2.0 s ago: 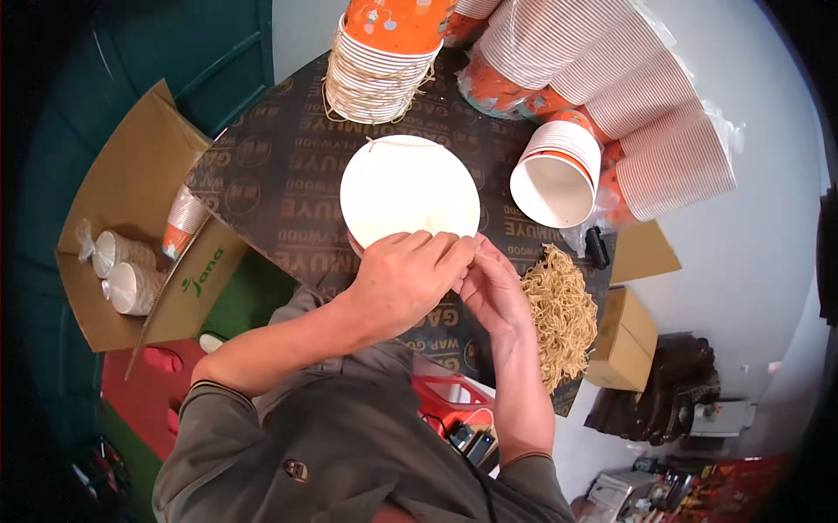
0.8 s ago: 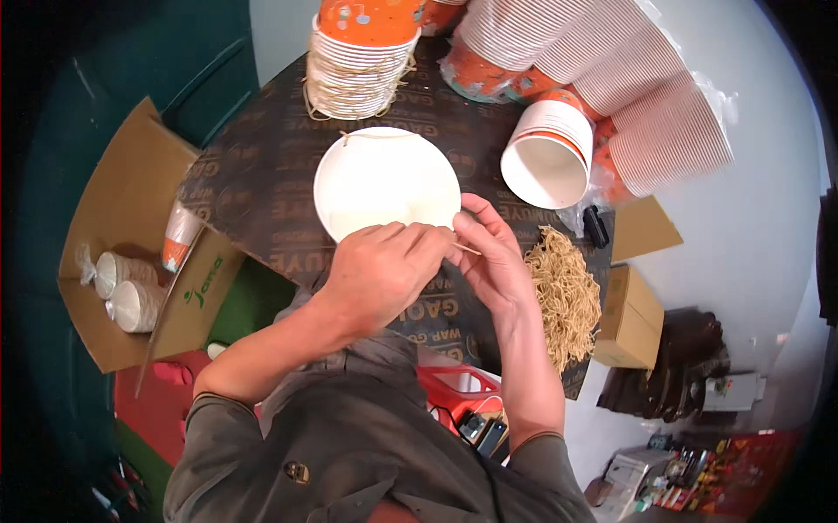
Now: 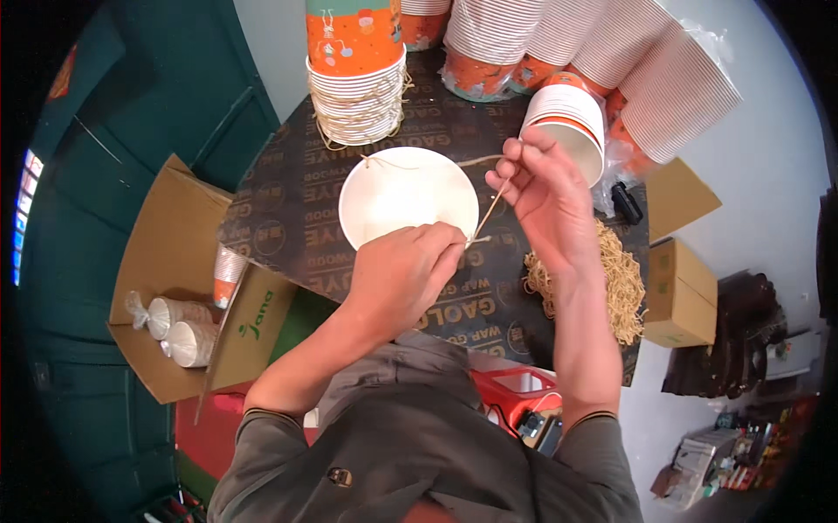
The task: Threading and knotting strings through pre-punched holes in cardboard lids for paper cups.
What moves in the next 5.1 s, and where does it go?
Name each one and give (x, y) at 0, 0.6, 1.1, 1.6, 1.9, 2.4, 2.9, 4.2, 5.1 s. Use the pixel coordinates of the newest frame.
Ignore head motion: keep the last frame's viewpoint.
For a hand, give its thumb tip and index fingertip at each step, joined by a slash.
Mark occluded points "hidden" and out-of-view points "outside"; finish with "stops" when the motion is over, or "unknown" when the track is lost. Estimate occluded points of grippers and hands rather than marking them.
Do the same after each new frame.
orange paper cup with white interior: (409, 207) (426, 197) (444, 212) (441, 206) stops
left hand: (454, 252)/(454, 241) (462, 234)/(459, 232) (475, 255)/(477, 252) (479, 240)/(479, 246) (485, 237)/(480, 247) (484, 238)/(483, 234) (475, 235)/(478, 225) (470, 215)/(468, 216) (480, 214)/(477, 216)
right hand: (532, 151)/(521, 132) (496, 142)/(467, 126) (479, 137)/(449, 124) (505, 206)/(508, 191) (497, 247)/(506, 238) (485, 258)/(496, 249) (488, 245)/(491, 240) (492, 243)/(485, 250) (483, 266)/(482, 259)

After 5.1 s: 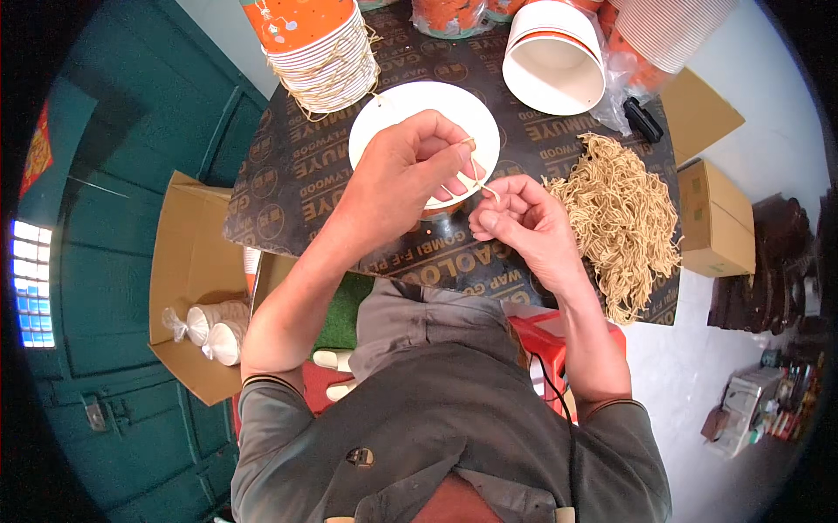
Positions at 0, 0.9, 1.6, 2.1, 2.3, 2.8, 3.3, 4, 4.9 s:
orange paper cup with white interior: (424, 145) (428, 147) (418, 152) (416, 153) (413, 155) (405, 164) (404, 165) (408, 158) (414, 154)
tan paper string: (475, 170) (475, 169) (477, 152) (457, 194) (460, 187) (393, 160) (396, 157) (397, 151) (392, 143)
left hand: (467, 150)/(467, 153) (468, 145)/(465, 151) (500, 160)/(496, 153) (422, 192)/(405, 194) (452, 208)/(440, 210) (466, 195)/(454, 192) (462, 198)/(453, 190) (458, 206)/(459, 192) (464, 202)/(457, 193)
right hand: (487, 207)/(486, 199) (499, 209)/(504, 201) (484, 209)/(487, 205) (479, 209)/(481, 203) (475, 212)/(479, 204) (473, 218)/(480, 207) (472, 218)/(477, 207) (476, 207)/(483, 196) (486, 197)/(487, 186)

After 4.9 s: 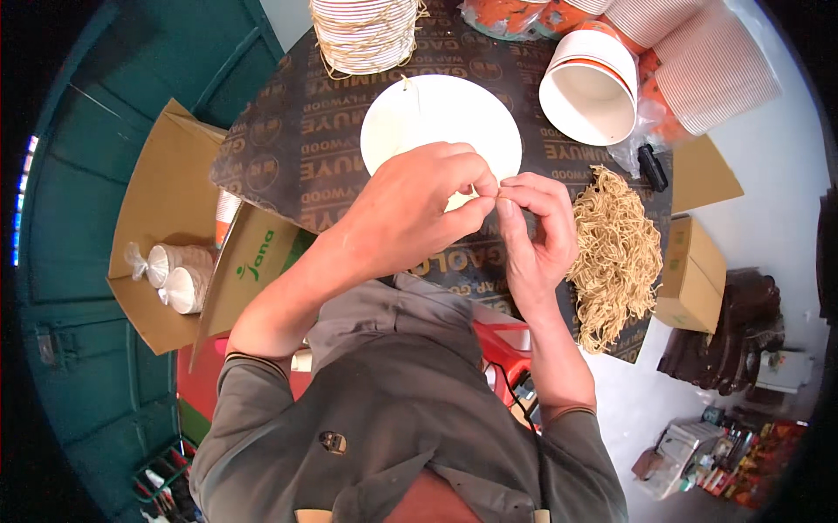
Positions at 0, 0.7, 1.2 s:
tan paper string: (422, 124) (468, 193) (491, 196)

